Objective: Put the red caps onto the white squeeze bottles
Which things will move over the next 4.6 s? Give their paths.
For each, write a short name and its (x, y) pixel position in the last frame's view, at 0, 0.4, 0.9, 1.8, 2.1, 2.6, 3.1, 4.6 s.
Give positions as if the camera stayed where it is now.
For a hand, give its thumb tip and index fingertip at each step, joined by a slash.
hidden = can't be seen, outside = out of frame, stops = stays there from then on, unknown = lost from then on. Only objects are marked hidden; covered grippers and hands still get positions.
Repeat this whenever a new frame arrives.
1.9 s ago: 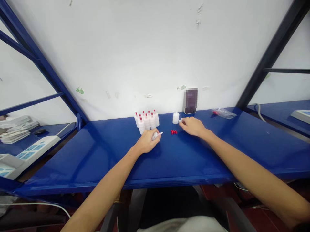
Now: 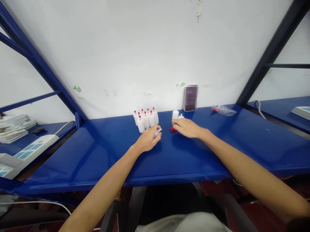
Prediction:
white nozzle top: hidden hidden (167, 126) (181, 117) (181, 117) (181, 117) hidden hidden
left hand: (160, 134)/(162, 131) (158, 135)/(160, 134) (164, 136)/(165, 127) (165, 135)/(165, 130) (164, 136)/(163, 136) (163, 136)/(163, 133) (164, 137)/(163, 134) (166, 137)/(166, 131)
right hand: (172, 125)/(176, 129) (176, 129)/(178, 131) (170, 122)/(171, 126) (169, 124)/(172, 127) (162, 133)/(166, 136) (179, 129)/(181, 130) (178, 128)/(178, 129) (163, 131)/(165, 134)

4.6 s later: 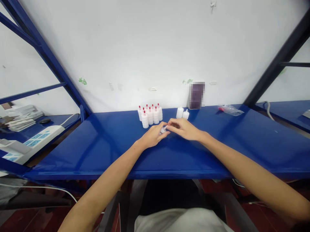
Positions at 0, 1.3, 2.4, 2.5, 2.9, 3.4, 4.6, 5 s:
white plastic nozzle-top stack: (163, 130) (163, 129) (162, 128) (163, 130) (164, 131) hidden (155, 128) (159, 130)
small red cap: hidden (166, 126) (181, 127) (181, 127) (181, 127) hidden hidden hidden
left hand: (170, 133)/(170, 127) (166, 132)/(168, 129) (167, 132)/(166, 127) (168, 133)/(166, 129) (171, 135)/(166, 132) (170, 134)/(166, 126) (158, 126)/(158, 122) (163, 131)/(165, 128)
right hand: (168, 127)/(168, 130) (173, 119)/(177, 123) (183, 128)/(185, 130) (183, 128)/(185, 130) (183, 129)/(184, 130) (169, 125)/(171, 129) (174, 115)/(183, 124) (165, 127)/(168, 130)

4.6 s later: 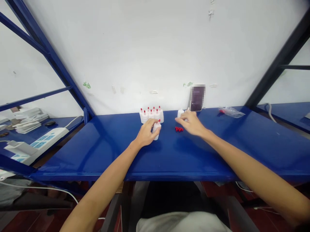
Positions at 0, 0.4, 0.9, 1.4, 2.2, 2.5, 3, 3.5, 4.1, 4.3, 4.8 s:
left hand: (160, 129)/(159, 125) (164, 133)/(166, 131) (157, 127)/(158, 123) (160, 129)/(161, 127) (161, 129)/(161, 127) (161, 130)/(161, 128) (161, 130)/(162, 128) (165, 133)/(166, 128) (163, 130)/(160, 134) (162, 130)/(161, 135) (163, 132)/(163, 136)
right hand: (175, 118)/(184, 126) (167, 129)/(169, 132) (186, 112)/(191, 118) (186, 131)/(187, 132) (184, 127)/(182, 128) (180, 126)/(179, 127) (175, 128)/(177, 126) (168, 128)/(167, 131) (181, 121)/(183, 123) (181, 119)/(184, 124) (166, 134)/(168, 136)

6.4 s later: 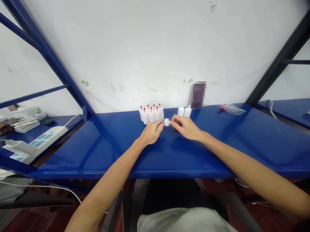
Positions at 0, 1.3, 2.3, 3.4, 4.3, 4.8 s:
white nozzle top: (167, 122) (181, 118) hidden hidden hidden hidden
white nozzle top: hidden hidden hidden (171, 117) (166, 106) hidden
left hand: (163, 125)/(164, 130) (161, 131)/(162, 133) (164, 127)/(166, 127) (160, 128)/(159, 134) stops
right hand: (171, 123)/(173, 126) (169, 124)/(175, 132) (170, 128)/(170, 127) (180, 113)/(183, 119) (167, 108)/(167, 107) (185, 107)/(184, 115)

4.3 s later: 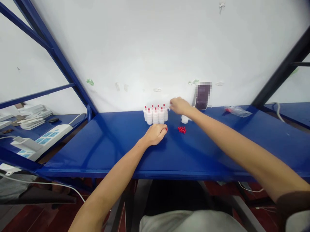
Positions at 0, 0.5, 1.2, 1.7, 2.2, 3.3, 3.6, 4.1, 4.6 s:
small red cap: (166, 129) (165, 129) (165, 131) hidden hidden (188, 131) (188, 131) hidden hidden
left hand: (165, 129)/(165, 136) (164, 129)/(164, 135) (163, 129)/(166, 133) (166, 130)/(165, 136) (161, 127)/(164, 131) (163, 127)/(161, 136) (163, 127)/(163, 133) (167, 126)/(165, 133) (166, 127)/(166, 126)
right hand: (171, 108)/(171, 108) (189, 108)/(189, 116) (182, 117)/(184, 123) (167, 135)/(167, 137) (187, 124)/(189, 128) (189, 111)/(190, 114) (186, 111)/(186, 115) (168, 131)/(169, 134) (189, 129)/(192, 131)

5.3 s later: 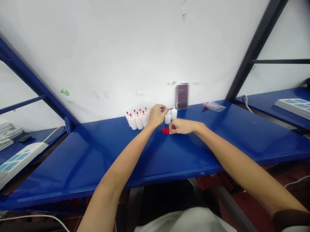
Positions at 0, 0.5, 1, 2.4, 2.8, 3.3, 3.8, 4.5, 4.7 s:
white plastic nozzle-top stack: hidden hidden (145, 120) (155, 132) (156, 133) (149, 132) (154, 135) (150, 132) (149, 132)
white nozzle top: hidden hidden hidden hidden hidden hidden (158, 133) (175, 121) (174, 122)
left hand: (169, 109)/(167, 110) (164, 110)/(162, 115) (146, 123)/(138, 130) (155, 128)/(158, 123) (157, 133)/(158, 133) (153, 131)/(154, 130) (161, 137)/(159, 132) (156, 130)/(155, 131) (156, 130)/(155, 132)
right hand: (170, 134)/(172, 135) (169, 127)/(170, 129) (143, 114)/(144, 113) (155, 125)/(157, 128) (158, 127)/(165, 132) (174, 131)/(176, 132) (164, 131)/(165, 134) (175, 119)/(179, 123) (173, 125)/(179, 130)

